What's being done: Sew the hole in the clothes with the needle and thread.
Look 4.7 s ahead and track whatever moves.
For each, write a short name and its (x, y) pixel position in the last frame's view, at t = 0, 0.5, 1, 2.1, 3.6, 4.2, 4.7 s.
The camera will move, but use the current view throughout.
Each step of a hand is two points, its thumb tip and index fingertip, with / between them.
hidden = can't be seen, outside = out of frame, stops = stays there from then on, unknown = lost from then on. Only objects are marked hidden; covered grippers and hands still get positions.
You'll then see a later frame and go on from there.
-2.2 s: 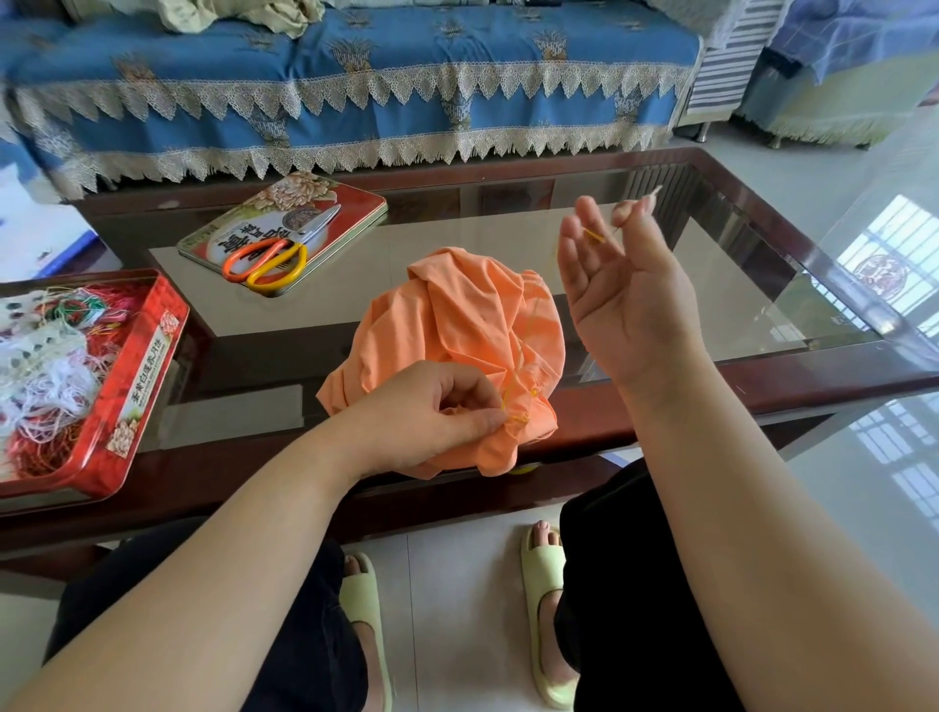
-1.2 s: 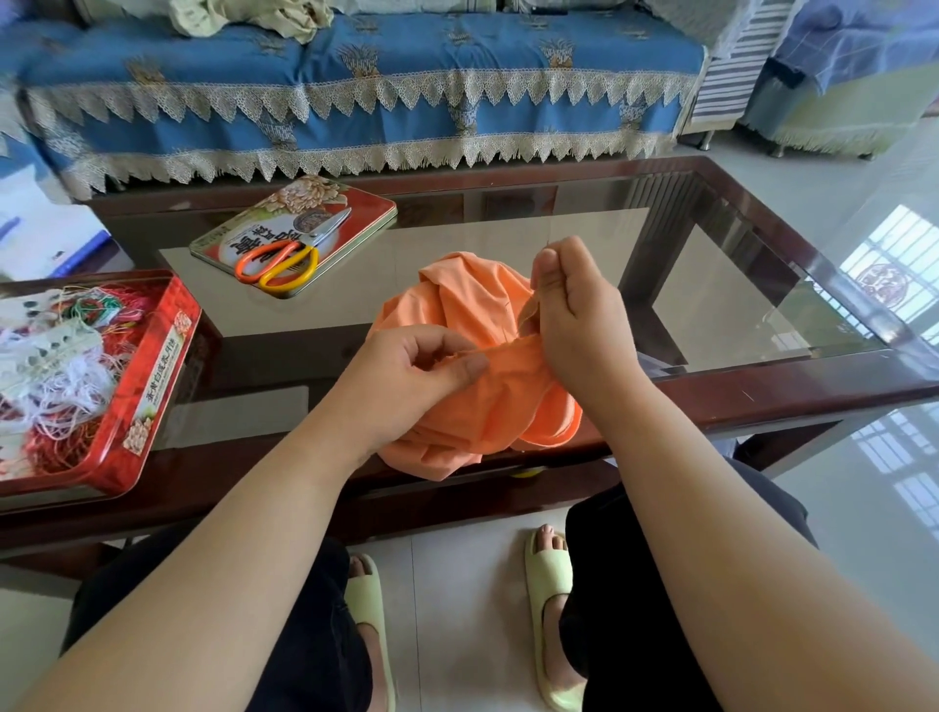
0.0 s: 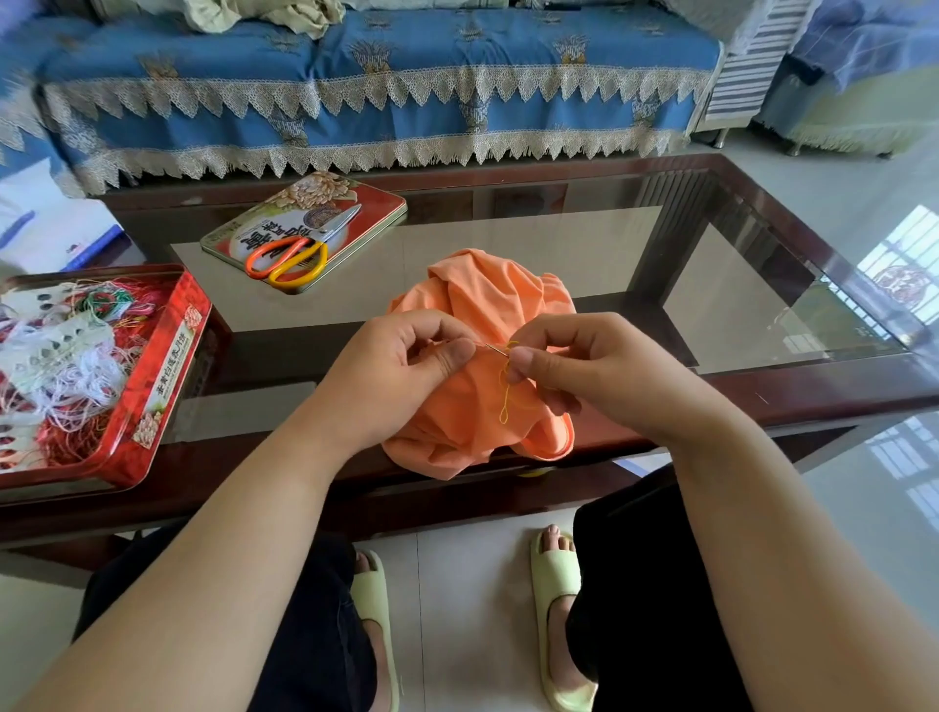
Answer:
sewing needle with yellow thread: (496, 349) (500, 347) (498, 345) (498, 336) (489, 300) (503, 302) (618, 233)
left hand: (480, 335)/(488, 344) (463, 359)/(464, 338) (492, 334)/(483, 337) (487, 331)/(485, 326) (488, 331)/(490, 320) (504, 348)/(509, 337) (506, 358)/(513, 351)
right hand: (507, 354)/(509, 378) (512, 350)/(512, 358) (513, 348)/(504, 357) (514, 344)/(512, 350) (489, 342)/(493, 352) (510, 297)/(490, 320) (621, 243)/(619, 286)

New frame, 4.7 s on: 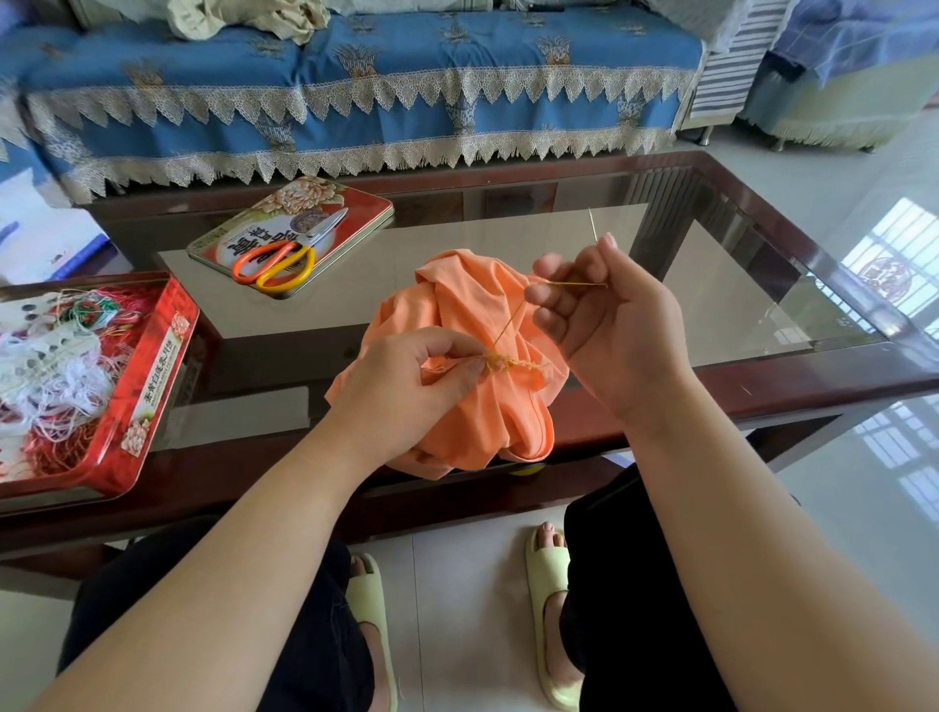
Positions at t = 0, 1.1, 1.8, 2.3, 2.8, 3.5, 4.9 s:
sewing needle with yellow thread: (594, 230) (526, 250) (479, 359) (476, 368) (479, 363) (463, 365) (548, 260)
left hand: (489, 356)/(496, 349) (497, 383)/(501, 393) (478, 358)/(476, 356) (456, 344)/(457, 351) (468, 354)/(464, 351) (467, 346)/(467, 334) (486, 360)/(480, 353)
right hand: (598, 240)/(596, 282) (518, 250)/(495, 286) (488, 364)/(487, 390) (481, 382)/(481, 409) (482, 368)/(488, 402) (463, 352)/(464, 384) (542, 265)/(521, 298)

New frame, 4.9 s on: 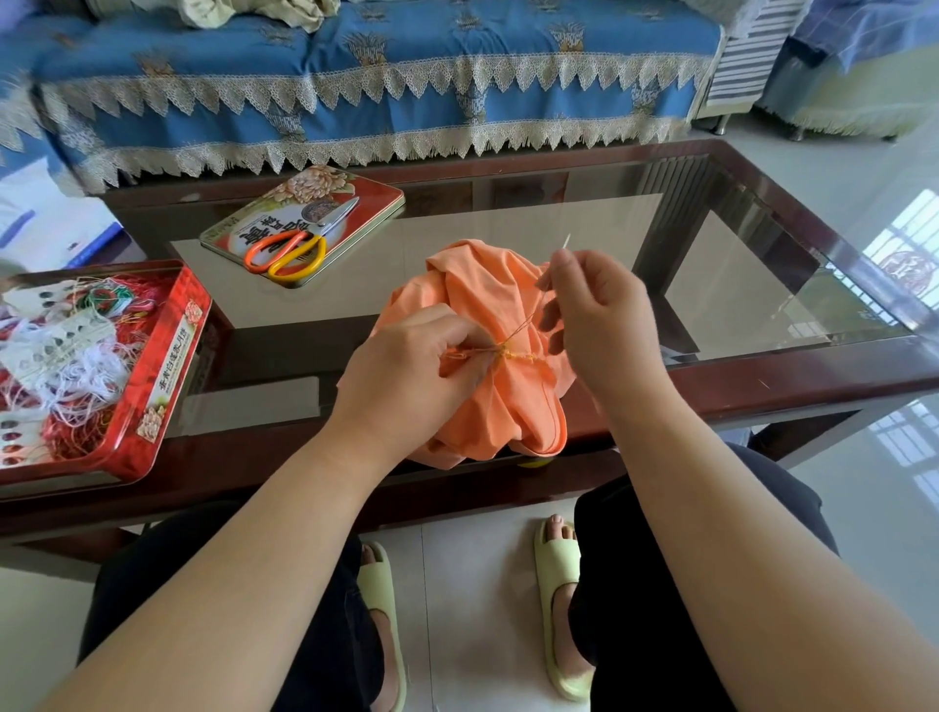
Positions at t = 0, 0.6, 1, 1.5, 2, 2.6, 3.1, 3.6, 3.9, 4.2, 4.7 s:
orange garment: (472, 351) (482, 351) (478, 351) (470, 352) (456, 355) (451, 355) (448, 362) (456, 366) (465, 360) (465, 360) (475, 357)
sewing needle with yellow thread: (563, 248) (542, 298) (543, 277) (545, 264) (453, 219) (409, 159) (387, 144) (447, 163) (504, 301) (481, 342) (507, 330)
left hand: (499, 349)/(493, 342) (508, 346)/(507, 337) (507, 345)/(509, 341) (511, 362)/(501, 358) (525, 395)/(518, 409) (534, 400)/(534, 412) (541, 425)/(534, 437) (508, 336)/(506, 377) (482, 307)/(499, 353) (460, 293)/(484, 321) (487, 338)/(446, 348)
right hand: (557, 253)/(535, 287) (538, 296)/(515, 324) (531, 276)/(522, 308) (545, 266)/(533, 298) (463, 224)/(476, 251) (411, 172)/(414, 214) (399, 163)/(407, 206) (443, 175)/(440, 228) (511, 286)/(514, 334) (490, 349)/(495, 380) (520, 305)/(514, 342)

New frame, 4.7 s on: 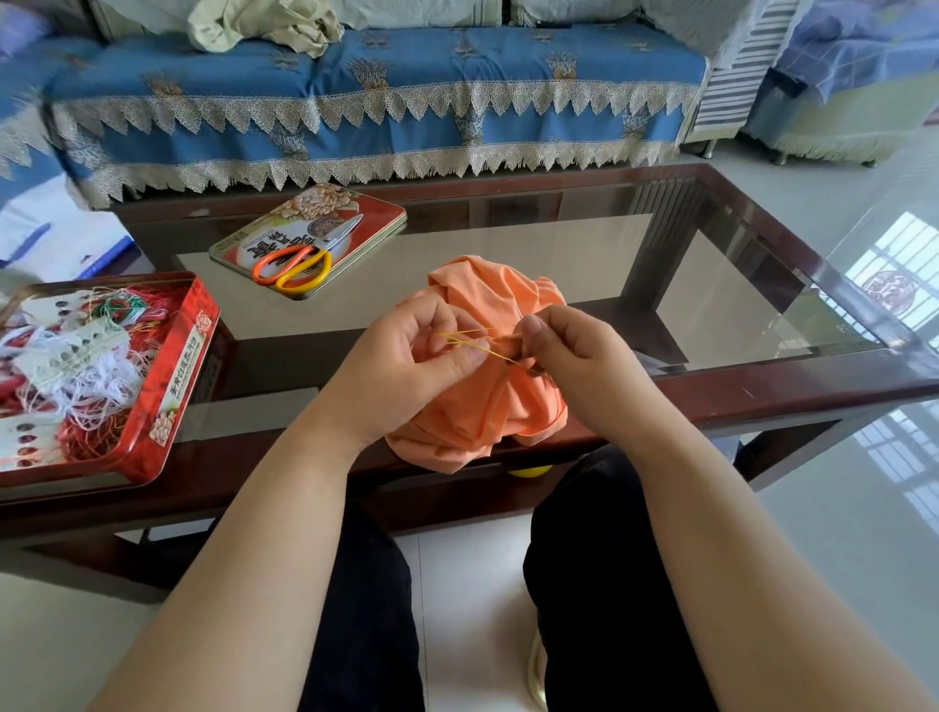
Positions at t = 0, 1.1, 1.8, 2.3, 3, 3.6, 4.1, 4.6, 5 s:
sewing needle with yellow thread: (508, 338) (481, 364) (535, 302) (533, 312) (609, 293) (468, 357) (462, 373) (469, 367) (473, 371)
left hand: (489, 344)/(451, 354) (470, 298)/(456, 304) (483, 352)/(443, 373) (465, 312)/(446, 356) (473, 335)/(435, 371) (455, 386)/(427, 382) (458, 374)/(445, 339) (454, 354)/(454, 351) (449, 348)/(451, 354)
right hand: (520, 315)/(514, 349) (481, 387)/(499, 409) (529, 309)/(519, 337) (525, 320)/(500, 343) (606, 285)/(577, 300) (473, 365)/(459, 379) (471, 378)/(476, 395) (482, 374)/(488, 383) (486, 374)/(490, 389)

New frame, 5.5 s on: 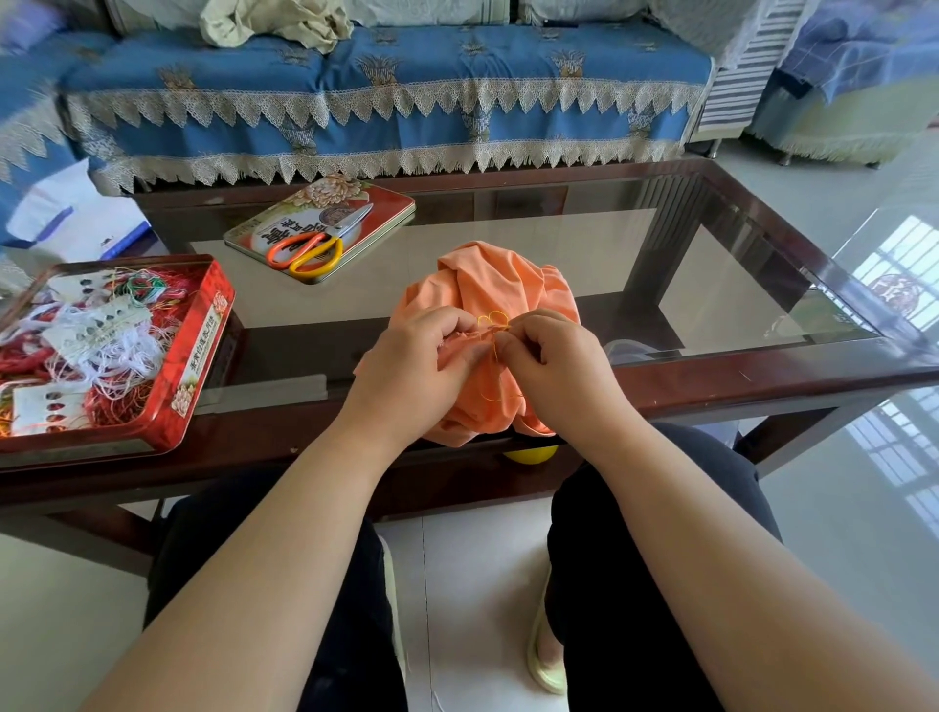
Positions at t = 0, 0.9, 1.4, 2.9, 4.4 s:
sewing needle with yellow thread: (491, 339) (490, 327) (501, 300) (539, 177) (543, 170)
left hand: (486, 339)/(481, 325) (487, 327)/(488, 320) (486, 325)/(493, 315) (533, 371)/(540, 359) (522, 361)/(537, 358)
right hand: (500, 333)/(499, 354) (488, 329)/(484, 365) (546, 274)/(518, 317) (542, 155)/(516, 196) (552, 138)/(521, 182)

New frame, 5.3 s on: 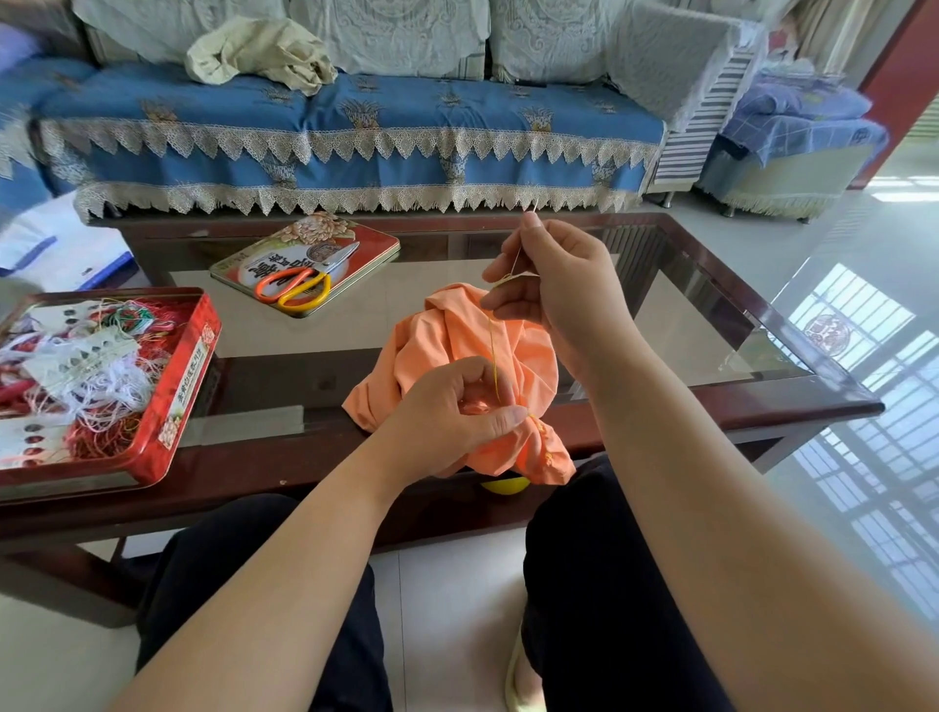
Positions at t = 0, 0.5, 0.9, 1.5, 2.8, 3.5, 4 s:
sewing needle with yellow thread: (524, 238) (550, 204) (455, 227) (490, 377) (486, 389) stops
left hand: (526, 405)/(518, 403) (514, 405)/(532, 405) (511, 385)/(508, 392) (474, 351)/(481, 359) (476, 369)/(472, 373) (490, 377)/(491, 372) (475, 368)/(477, 366)
right hand: (528, 216)/(503, 253) (562, 171)/(538, 213) (454, 235)/(434, 267) (496, 374)/(492, 403) (495, 390)/(499, 395) (481, 380)/(488, 400) (471, 408)/(471, 427)

